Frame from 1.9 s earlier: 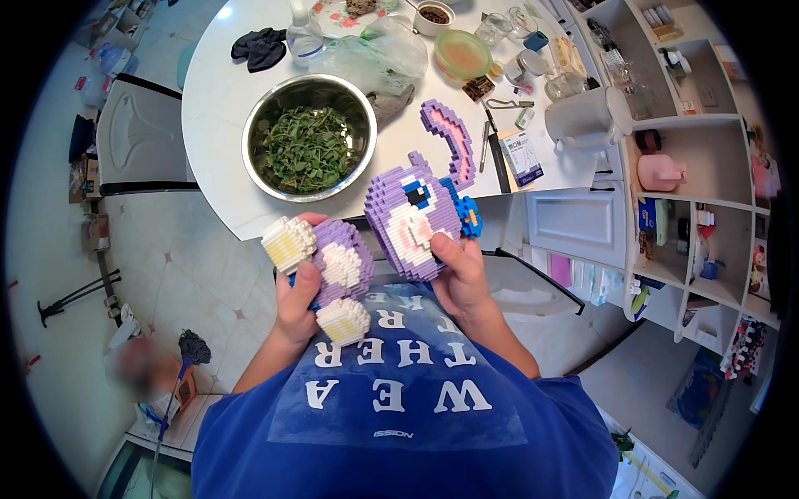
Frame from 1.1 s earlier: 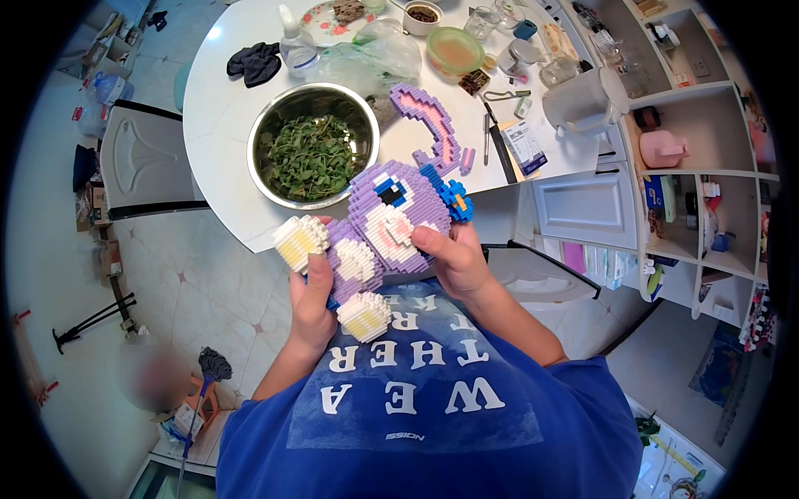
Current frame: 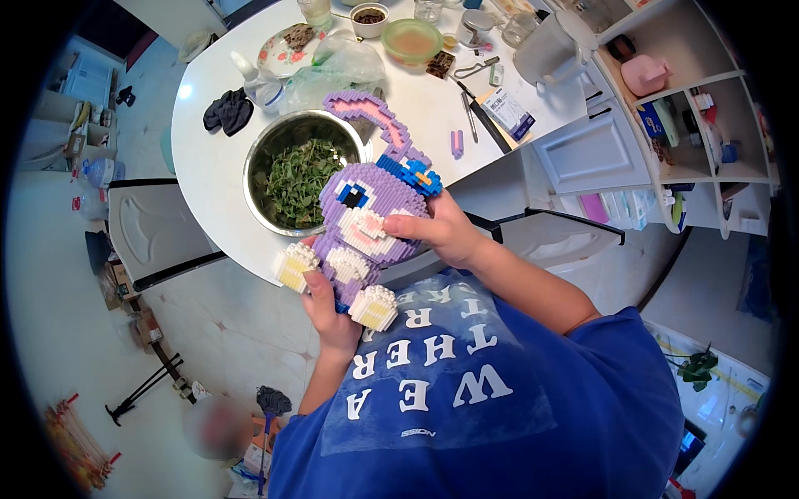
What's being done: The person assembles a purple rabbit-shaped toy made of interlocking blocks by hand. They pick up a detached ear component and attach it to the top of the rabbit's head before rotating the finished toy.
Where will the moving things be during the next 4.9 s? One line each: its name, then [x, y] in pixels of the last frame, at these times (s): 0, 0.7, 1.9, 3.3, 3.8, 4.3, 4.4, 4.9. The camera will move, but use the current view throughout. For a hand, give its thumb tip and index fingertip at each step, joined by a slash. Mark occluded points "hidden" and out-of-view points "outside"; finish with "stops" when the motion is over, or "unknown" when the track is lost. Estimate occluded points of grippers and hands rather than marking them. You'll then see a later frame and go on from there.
purple block rabbit head with ear and blue bow: [373, 210] [365, 209] [369, 211] [352, 197] [356, 203] [409, 169] [408, 179] [402, 191]
purple block rabbit body with white feet: [342, 272] [342, 276] [343, 271] [334, 266] [336, 273] [393, 235] [412, 242] [389, 242]
left hand: [297, 274]/[321, 236] [317, 290]/[309, 243] [302, 271]/[321, 240] [287, 231]/[321, 195] [296, 229]/[332, 196] [333, 194]/[386, 191] [332, 187]/[388, 187] [330, 191]/[363, 171]
right hand: [387, 225]/[374, 181] [384, 225]/[369, 182] [387, 226]/[371, 188] [370, 221]/[348, 172] [371, 231]/[349, 174] [422, 189]/[405, 139] [424, 206]/[404, 144] [413, 235]/[395, 145]

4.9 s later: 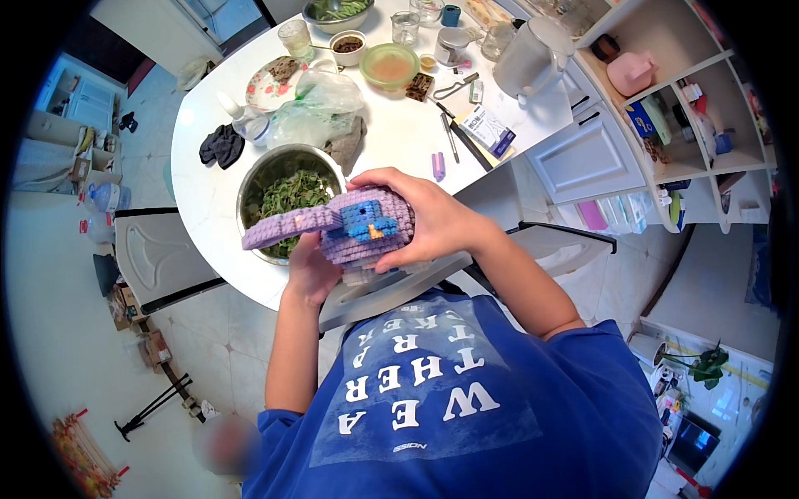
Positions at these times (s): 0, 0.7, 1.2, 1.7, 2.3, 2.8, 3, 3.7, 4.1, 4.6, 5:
purple block rabbit head with ear and blue bow: [368, 225] [342, 197] [337, 191] [358, 156] [371, 148] [343, 186] [334, 198] [333, 197] [333, 187] [333, 190] [339, 190]
purple block rabbit body with white feet: [362, 271] [358, 241] [356, 245] [350, 242] [338, 254] [347, 268] [345, 275] [349, 263] [338, 253] [344, 256] [348, 256]
left hand: [307, 226]/[341, 203] [282, 209]/[332, 178] [318, 206]/[349, 189] [297, 218]/[356, 197] [271, 231]/[343, 208] [282, 242]/[350, 219] [284, 246]/[349, 223] [288, 252]/[347, 224] [282, 243]/[339, 215] [291, 239]/[350, 215] [295, 238]/[354, 216]
right hand: [382, 265]/[360, 181] [344, 225]/[342, 157] [336, 214]/[341, 153] [400, 124]/[359, 132] [414, 139]/[363, 137] [359, 199]/[345, 153] [349, 208]/[335, 161] [338, 204]/[338, 165] [340, 189]/[338, 160] stops

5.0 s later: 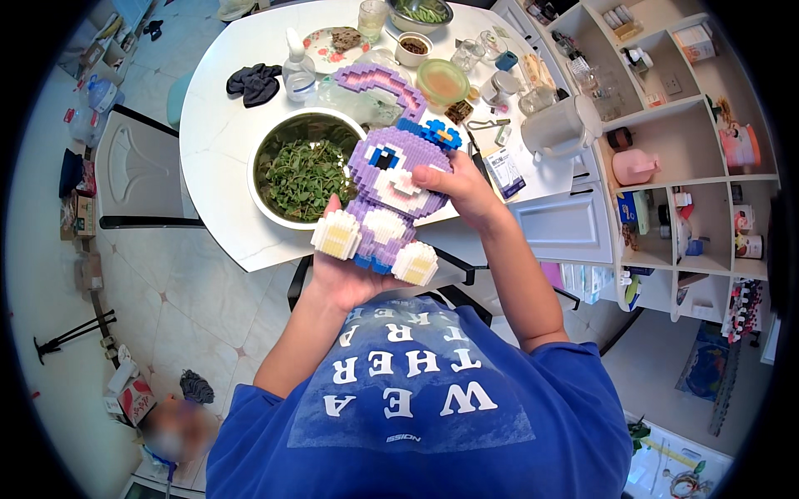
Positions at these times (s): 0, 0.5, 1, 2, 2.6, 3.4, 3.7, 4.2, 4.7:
purple block rabbit head with ear and blue bow: [401, 171] [403, 175] [398, 179] [401, 184] [401, 189] [405, 199] [415, 194] [413, 209] [414, 213]
purple block rabbit body with white feet: [377, 236] [379, 240] [374, 244] [376, 245] [375, 251] [377, 259] [374, 252] [362, 270] [363, 267]
left hand: [330, 200]/[396, 201] [333, 204]/[399, 206] [330, 208]/[392, 206] [336, 211]/[396, 212] [339, 213]/[395, 215] [344, 222]/[393, 223] [325, 209]/[387, 208] [329, 216]/[381, 207] [332, 220]/[380, 212]
right hand: [415, 174]/[405, 149] [418, 181]/[407, 150] [410, 185]/[402, 161] [411, 187]/[401, 164] [412, 199]/[403, 169] [414, 214]/[405, 179] [426, 211]/[418, 172] [428, 233]/[419, 188] [430, 234]/[411, 200]

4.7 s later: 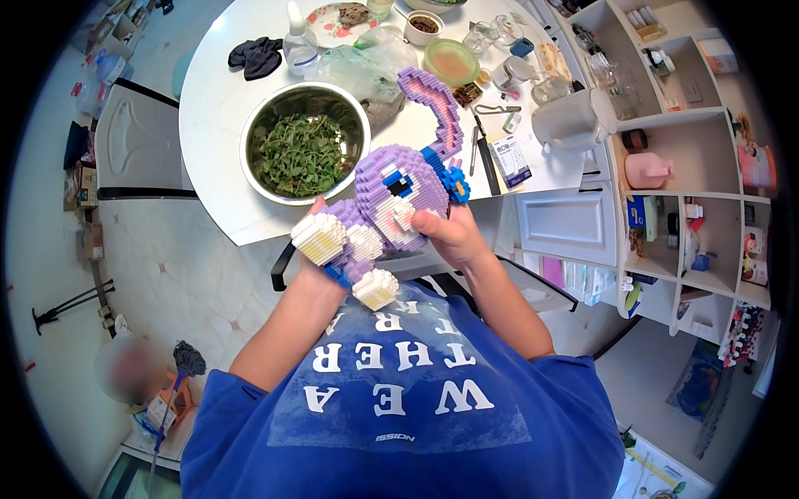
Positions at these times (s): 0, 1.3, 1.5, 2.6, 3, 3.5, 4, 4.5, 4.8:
purple block rabbit head with ear and blue bow: [402, 195] [416, 188] [417, 190] [424, 176] [429, 182] [434, 172] [462, 155] [436, 189] [421, 193]
purple block rabbit body with white feet: [348, 248] [360, 235] [360, 235] [373, 229] [379, 232] [375, 221] [413, 176] [391, 205] [384, 207]
left hand: [319, 197]/[370, 192] [334, 178]/[377, 182] [335, 179]/[372, 182] [347, 178]/[380, 177] [349, 185]/[385, 183] [350, 174]/[384, 176] [385, 151]/[418, 146] [361, 172]/[394, 178] [366, 179]/[389, 188]
right hand: [416, 218]/[402, 180] [435, 217]/[413, 188] [434, 218]/[414, 189] [448, 184]/[432, 165] [451, 188]/[432, 175] [450, 182]/[431, 165] [466, 159]/[470, 146] [428, 194]/[444, 185] [411, 199]/[434, 190]

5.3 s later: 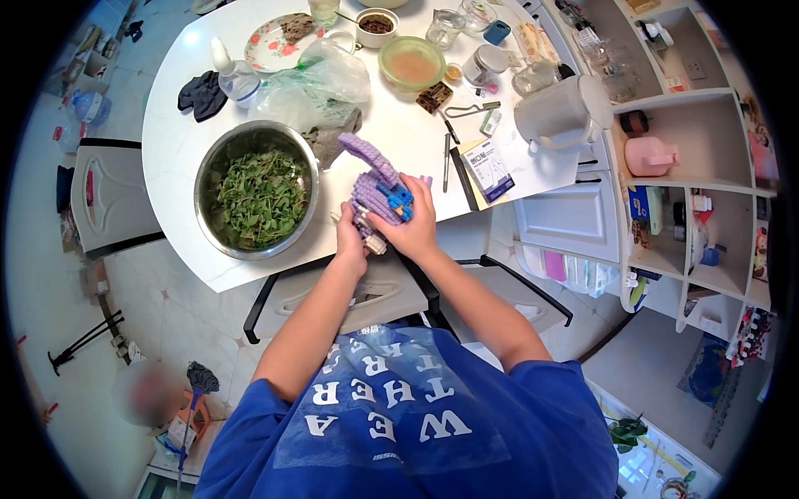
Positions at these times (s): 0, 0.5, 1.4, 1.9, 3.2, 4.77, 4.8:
short purple and pink block ear piece: [426, 181] [426, 181] [426, 181] [422, 184] [379, 269] [359, 277] [354, 283]
stepped purple and pink block ear piece: [373, 178] [373, 178] [373, 178] [373, 178] [373, 178] [438, 243] [432, 252]
left hand: [343, 203]/[369, 206] [349, 205]/[380, 224] [342, 211]/[373, 232] [372, 243]/[367, 258] [367, 281]/[363, 251] [340, 284]/[365, 253] [333, 287]/[361, 258]
right hand: [372, 216]/[404, 175] [381, 211]/[390, 162] [380, 223]/[396, 158] [416, 189]/[432, 194] [432, 234]/[417, 229] [465, 234]/[422, 208] [461, 241]/[417, 213]

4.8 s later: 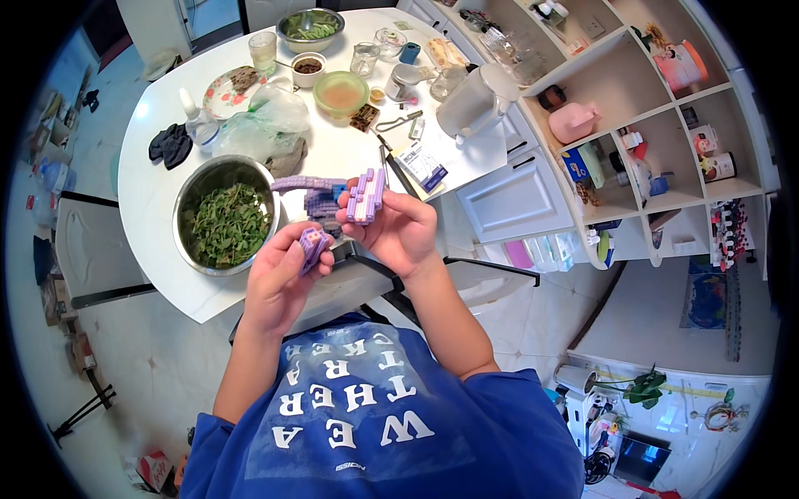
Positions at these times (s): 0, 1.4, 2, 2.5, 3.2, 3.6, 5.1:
short purple and pink block ear piece: [313, 247] [242, 321] [245, 334] [246, 327] [244, 311] [236, 312] [244, 293]
stepped purple and pink block ear piece: [366, 196] [317, 295] [298, 316] [295, 309] [289, 293] [278, 292] [289, 274]
left hand: [295, 244]/[316, 226] [238, 296]/[261, 296] [247, 312]/[263, 306] [254, 305]/[265, 303] [248, 288]/[266, 291] [234, 283]/[259, 291] [256, 297]/[249, 271]
right hand: [390, 191]/[352, 181] [322, 259]/[314, 281] [297, 303]/[297, 304] [292, 299]/[293, 298] [290, 285]/[287, 280] [301, 300]/[274, 274] [308, 279]/[302, 248]

